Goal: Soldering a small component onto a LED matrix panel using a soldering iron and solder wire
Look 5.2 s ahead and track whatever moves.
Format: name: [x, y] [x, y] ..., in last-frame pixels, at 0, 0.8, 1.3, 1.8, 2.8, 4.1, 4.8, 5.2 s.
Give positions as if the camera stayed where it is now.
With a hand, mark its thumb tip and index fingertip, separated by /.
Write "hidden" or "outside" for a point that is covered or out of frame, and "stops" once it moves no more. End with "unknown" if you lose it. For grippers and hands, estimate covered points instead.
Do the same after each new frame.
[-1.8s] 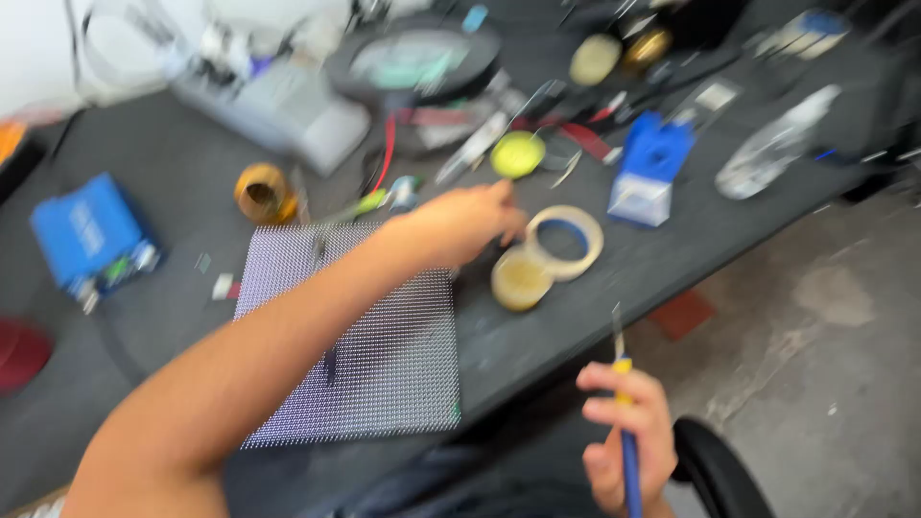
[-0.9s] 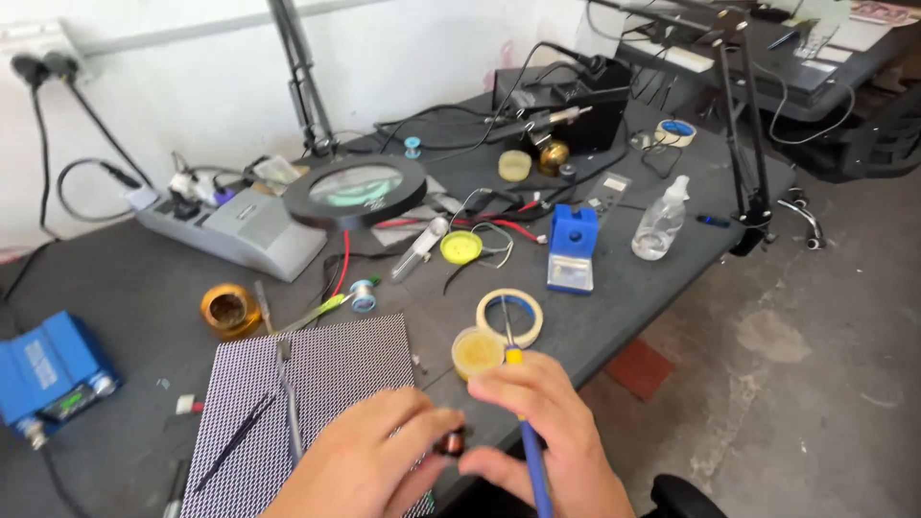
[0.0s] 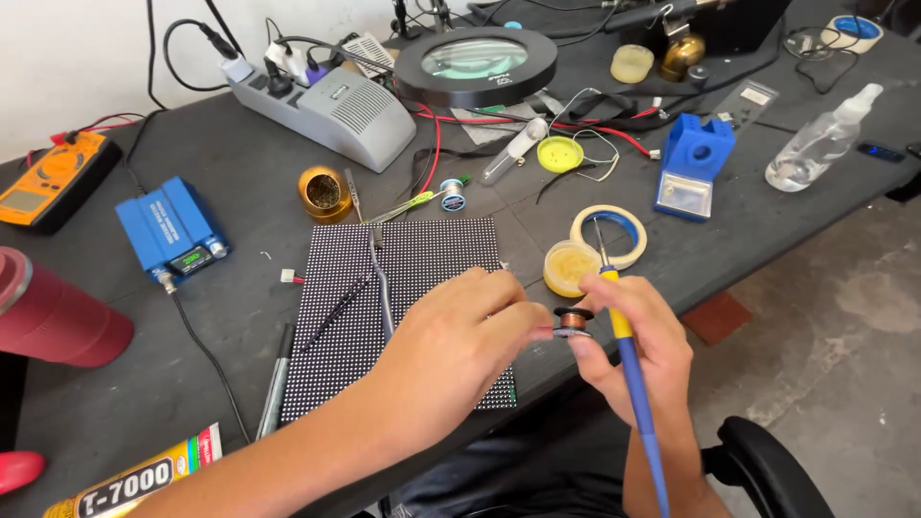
blue and yellow soldering iron: [623, 335] [643, 342] [650, 355] [653, 357] [658, 351] [628, 332] [608, 337] [611, 400]
small black spool of copper wire: [573, 322] [599, 337] [614, 343] [611, 342] [607, 339] [590, 322] [547, 324] [438, 380]
left hand: [547, 332]/[539, 328] [580, 340]/[588, 338] [588, 354]/[587, 344] [580, 347]/[578, 343] [585, 346]/[577, 342] [578, 352]/[568, 298] [534, 333]/[528, 320] [436, 393]/[434, 386]
right hand: [577, 330]/[584, 285] [587, 347]/[589, 312] [603, 354]/[599, 317] [603, 358]/[624, 318] [605, 351]/[615, 335] [593, 334]/[596, 334] [575, 349]/[601, 309] [585, 388]/[604, 408]

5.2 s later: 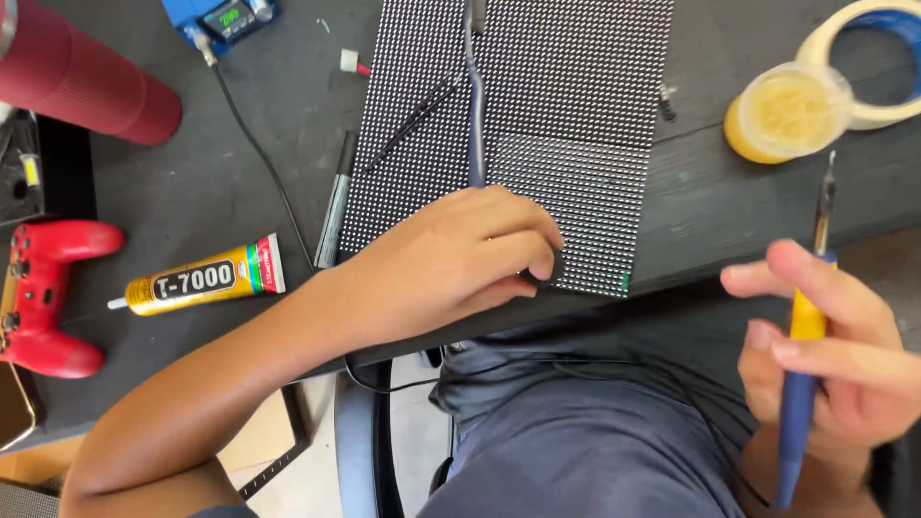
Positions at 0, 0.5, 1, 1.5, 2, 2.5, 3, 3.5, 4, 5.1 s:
blue and yellow soldering iron: [804, 353] [813, 384] [728, 365] [718, 349] [718, 341] [716, 311] [682, 298] [706, 314] [746, 323] [879, 281]
small black spool of copper wire: [543, 268] [535, 264] [533, 255] [534, 257] [534, 259] [533, 260] [527, 257] stops
left hand: [535, 284]/[536, 276] [507, 276]/[515, 266] [504, 262]/[519, 255] [524, 250]/[511, 265] [533, 289]/[531, 261] [506, 246]/[515, 234] [495, 242]/[511, 238] [481, 257]/[487, 230] [451, 165]/[445, 145] outside
right hand: [761, 321]/[787, 360] [780, 370]/[783, 365] [711, 371]/[716, 333] [698, 348]/[701, 321] [696, 349]/[696, 313] [715, 316]/[681, 298] [674, 290]/[645, 287] [698, 315]/[669, 297] [715, 327]/[712, 299] [893, 304]/[831, 240]

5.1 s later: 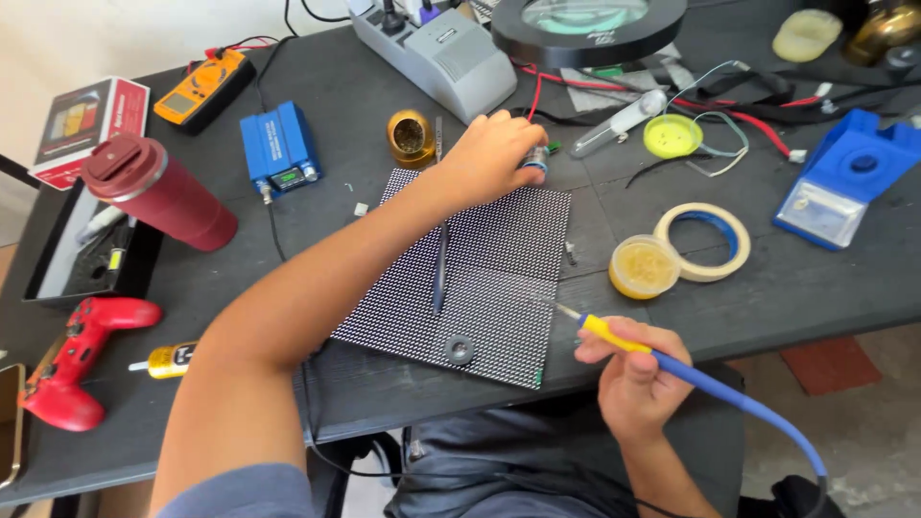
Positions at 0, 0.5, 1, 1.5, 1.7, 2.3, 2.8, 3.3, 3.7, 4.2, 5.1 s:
blue and yellow soldering iron: [643, 351] [632, 342] [576, 362] [541, 366] [545, 372] [541, 370] [586, 350] [555, 367] [541, 371] [541, 378] [542, 383]
light blue spool of solder wire: [535, 160] [517, 183] [382, 259] [359, 269] [372, 281] [371, 287] [372, 261] [378, 304] [384, 320] stops
left hand: [541, 181]/[540, 149] [519, 204]/[529, 154] [388, 285]/[411, 238] [381, 309]/[370, 274] [398, 318]/[418, 274] [410, 323]/[401, 309] [396, 303]/[398, 281] [416, 334]/[411, 328] [417, 340]/[412, 340] stops
right hand: [643, 362]/[623, 329] [631, 350]/[608, 325] [575, 380]/[558, 356] [549, 370]/[527, 364] [552, 376]/[533, 370] [552, 375]/[535, 369] [601, 357]/[576, 345] [569, 361]/[550, 367] [548, 372]/[534, 375] [547, 382]/[533, 382] [548, 387]/[534, 389]

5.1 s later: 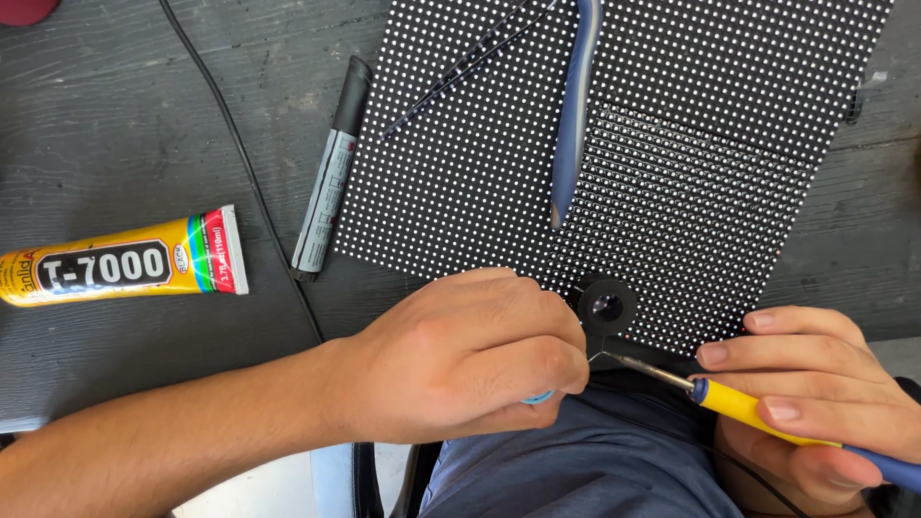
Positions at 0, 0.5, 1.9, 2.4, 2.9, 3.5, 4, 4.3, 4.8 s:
blue and yellow soldering iron: [820, 439] [822, 439] [816, 445] [815, 445] [816, 446] [823, 454] [869, 498] outside [865, 481]
light blue spool of solder wire: [537, 396] [537, 396] [535, 393] [535, 395] [523, 403] [447, 219] [443, 164] [451, 149] [451, 149]
black tweezers: [463, 70] [463, 70] [463, 70] [463, 70] [463, 70] [463, 70] [463, 70] [483, 58] [417, 161]
left hand: [571, 363]/[572, 381] [568, 359]/[570, 377] [571, 360]/[570, 383] [568, 364]/[565, 383] [561, 373]/[558, 394] [472, 236]/[491, 182] [530, 203]/[503, 119] [476, 114]/[454, 47] [543, 206]/[520, 179]
right hand: [881, 492]/[769, 419] [877, 492]/[772, 420] [866, 489]/[767, 424] [869, 492]/[769, 423] [867, 490]/[768, 419] [875, 498]/[776, 424] outside/[794, 445] outside/[814, 461] [899, 515]/[785, 430]

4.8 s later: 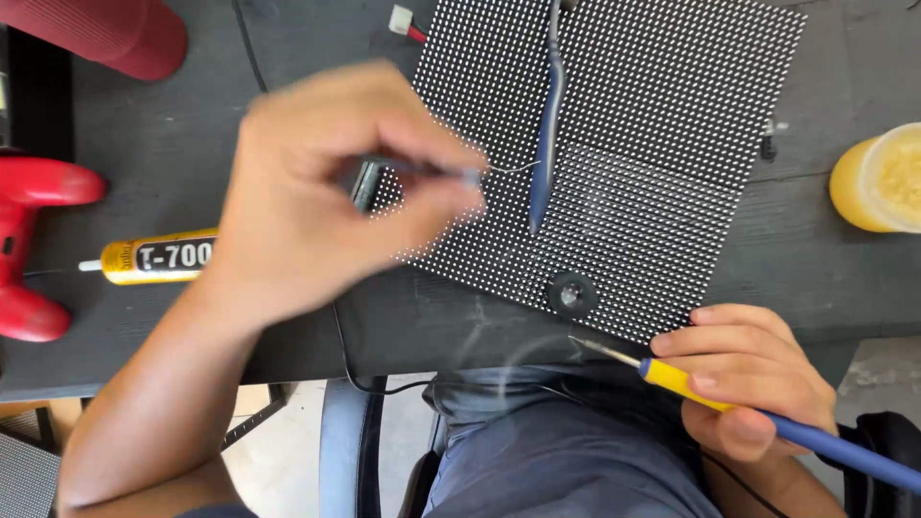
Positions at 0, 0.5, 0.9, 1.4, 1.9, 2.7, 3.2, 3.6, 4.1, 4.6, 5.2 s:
blue and yellow soldering iron: [748, 414] [729, 396] [726, 393] [725, 394] [730, 399] [730, 400] [725, 395] stops
black tweezers: [420, 168] [495, 268] [488, 260] [487, 278] stops
left hand: [488, 187]/[472, 168] [487, 269]/[502, 246] [503, 285]/[493, 244] [521, 287]/[492, 272] stops
right hand: [762, 429]/[700, 387] [752, 416]/[700, 383] [753, 411]/[699, 378] [756, 419]/[702, 380] [758, 427]/[694, 390] [756, 428]/[684, 390] [758, 423]/[700, 387] [754, 420]/[701, 384] [758, 423]/[699, 384] [748, 412]/[697, 383] [742, 416]/[701, 384]

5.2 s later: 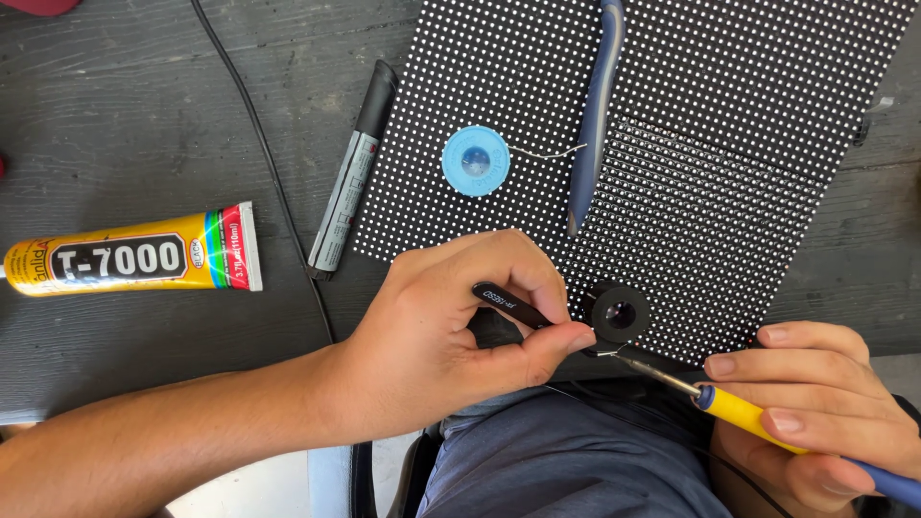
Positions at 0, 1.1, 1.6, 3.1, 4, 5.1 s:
right hand: [850, 485]/[777, 426] [861, 484]/[770, 426] [867, 487]/[775, 426] [873, 496]/[783, 428] [865, 483]/[792, 431] [863, 486]/[785, 432]

